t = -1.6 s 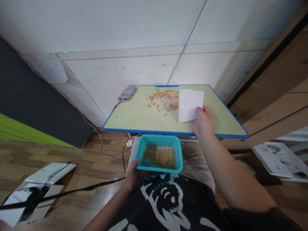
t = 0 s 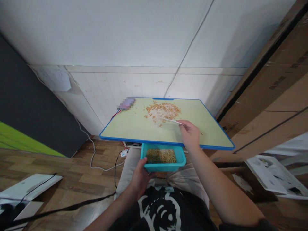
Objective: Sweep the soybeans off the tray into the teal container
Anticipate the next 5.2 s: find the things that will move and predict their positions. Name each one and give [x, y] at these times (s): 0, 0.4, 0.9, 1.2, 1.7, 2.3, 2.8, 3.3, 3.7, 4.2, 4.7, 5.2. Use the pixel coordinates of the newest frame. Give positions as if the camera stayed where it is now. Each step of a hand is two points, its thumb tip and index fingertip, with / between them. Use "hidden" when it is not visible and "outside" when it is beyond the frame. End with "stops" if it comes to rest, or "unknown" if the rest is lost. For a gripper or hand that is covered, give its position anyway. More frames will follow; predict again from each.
white plastic scraper: [172, 121] [164, 126] [163, 121] [164, 121] [165, 121] [151, 116] [146, 124] [149, 127] [154, 129] [143, 115] [149, 127] [156, 128]
right hand: [180, 125]/[176, 123] [173, 129]/[165, 128] [173, 121]/[165, 121] [173, 121]/[166, 121] [174, 121]/[167, 121] [160, 114]/[154, 115] [154, 119]/[150, 121] [157, 121]/[154, 124] [162, 123]/[159, 126] [153, 111]/[149, 114] [157, 121]/[154, 124] [164, 122]/[160, 126]

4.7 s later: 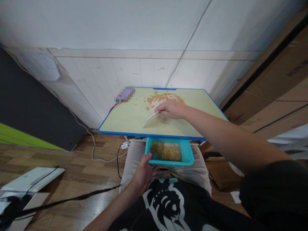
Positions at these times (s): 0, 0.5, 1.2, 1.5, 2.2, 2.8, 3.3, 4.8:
white plastic scraper: [152, 119] [159, 121] [177, 105] [174, 106] [173, 109] [172, 113] [172, 113] [170, 109]
right hand: [160, 113]/[156, 117] [167, 114]/[163, 118] [185, 102]/[181, 105] [182, 104]/[179, 107] [181, 107]/[179, 111] [181, 111]/[180, 116] [182, 111]/[180, 116] [177, 109]/[175, 108]

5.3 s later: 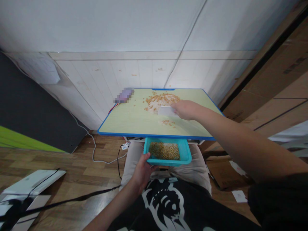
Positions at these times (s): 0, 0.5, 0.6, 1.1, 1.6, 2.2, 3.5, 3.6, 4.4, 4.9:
white plastic scraper: [168, 111] [169, 116] [170, 116] [170, 118] [170, 122] [170, 128] [168, 110] [167, 110] [167, 122] [168, 125]
right hand: [175, 112]/[173, 112] [177, 116]/[174, 116] [177, 117]/[175, 117] [178, 118]/[176, 119] [179, 121]/[178, 122] [179, 127]/[178, 128] [172, 111]/[169, 108] [172, 110]/[169, 107] [169, 124]/[165, 123] [170, 127]/[166, 126]

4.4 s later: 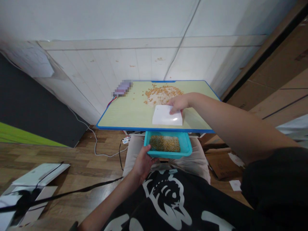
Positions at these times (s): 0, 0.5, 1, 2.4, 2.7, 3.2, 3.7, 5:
white plastic scraper: [167, 115] [168, 118] [170, 117] [167, 118] [167, 118] [168, 120] [176, 111] [202, 97]
right hand: [169, 117]/[165, 116] [170, 120]/[166, 119] [172, 119]/[169, 118] [167, 121]/[165, 119] [168, 121]/[165, 119] [169, 122]/[166, 120] [179, 115]/[175, 110] [200, 103]/[201, 97]

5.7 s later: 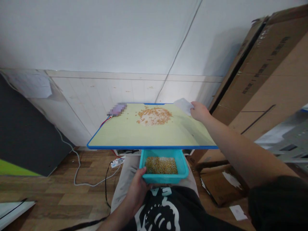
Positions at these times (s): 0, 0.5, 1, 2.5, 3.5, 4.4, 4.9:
white plastic scraper: [183, 107] [177, 109] [177, 113] [177, 122] [175, 124] [177, 120] [135, 123]
right hand: [191, 109]/[188, 107] [182, 111]/[180, 109] [185, 114]/[181, 112] [186, 123]/[180, 122] [185, 124]/[179, 123] [185, 121]/[179, 119] [143, 118]/[137, 120]

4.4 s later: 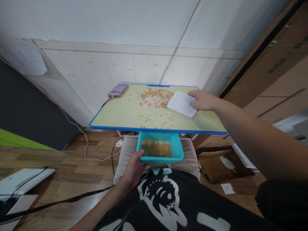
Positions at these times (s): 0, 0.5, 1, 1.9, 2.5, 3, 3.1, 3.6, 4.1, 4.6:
white plastic scraper: [182, 104] [137, 105] [126, 119] [148, 118] [158, 119] [158, 106] [163, 100] [181, 105] [175, 109] [170, 112]
right hand: [192, 104]/[185, 102] [146, 100]/[139, 102] [136, 110]/[128, 113] [155, 109]/[149, 113] [166, 111]/[159, 115] [169, 103]/[164, 104] [174, 99]/[168, 98] [183, 102]/[184, 101] [175, 106]/[178, 106] [169, 110]/[172, 111]

